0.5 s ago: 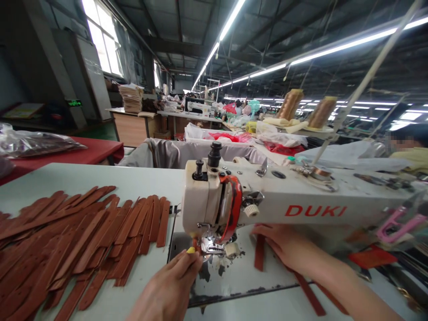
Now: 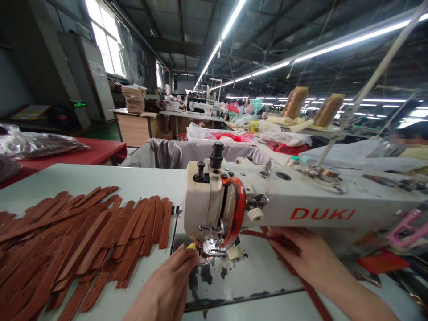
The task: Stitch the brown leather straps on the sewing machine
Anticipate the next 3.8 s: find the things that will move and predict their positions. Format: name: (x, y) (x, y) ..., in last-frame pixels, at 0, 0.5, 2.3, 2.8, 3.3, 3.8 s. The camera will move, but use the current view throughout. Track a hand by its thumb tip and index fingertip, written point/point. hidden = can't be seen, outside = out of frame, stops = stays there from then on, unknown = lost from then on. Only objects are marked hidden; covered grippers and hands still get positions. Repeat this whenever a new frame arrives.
brown leather strap: (199, 249) (173, 230) stops
brown leather strap: (258, 235) (200, 287) (196, 248) (197, 255) (198, 263) (200, 272)
left hand: (178, 276)/(199, 255) (171, 235)/(187, 235) (182, 245)/(195, 244) unknown
right hand: (278, 239)/(269, 238) (196, 307)/(199, 317) unknown

